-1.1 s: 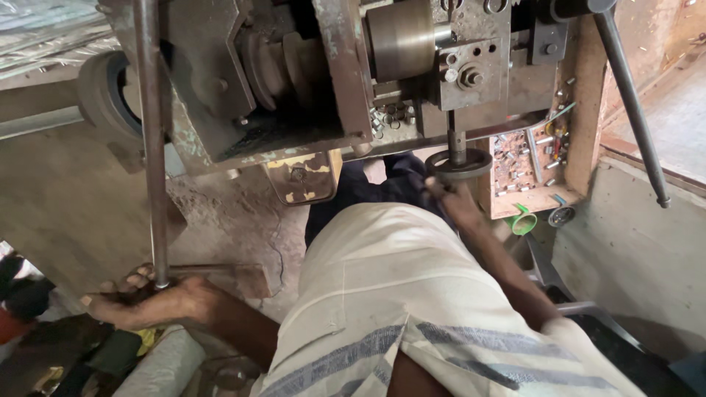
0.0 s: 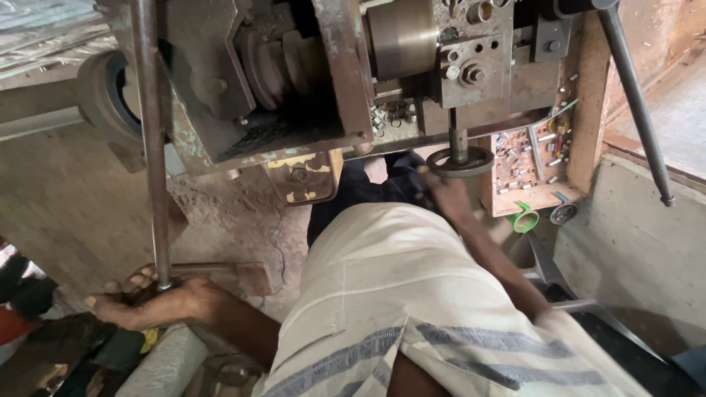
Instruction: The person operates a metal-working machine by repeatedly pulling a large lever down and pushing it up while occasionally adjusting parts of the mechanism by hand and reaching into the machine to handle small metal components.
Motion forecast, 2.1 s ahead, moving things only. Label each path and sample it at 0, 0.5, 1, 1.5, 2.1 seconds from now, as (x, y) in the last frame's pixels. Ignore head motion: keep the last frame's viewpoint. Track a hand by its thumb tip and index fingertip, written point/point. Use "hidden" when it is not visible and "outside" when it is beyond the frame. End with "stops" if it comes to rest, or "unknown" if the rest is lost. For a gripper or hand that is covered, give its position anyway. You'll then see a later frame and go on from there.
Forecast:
left hand: (90, 306)/(111, 284) (108, 303)/(107, 286) (89, 308)/(109, 287) stops
right hand: (444, 166)/(433, 172) (440, 171)/(435, 171) (469, 175)/(460, 176) (504, 153)/(472, 155) (513, 145)/(480, 162)

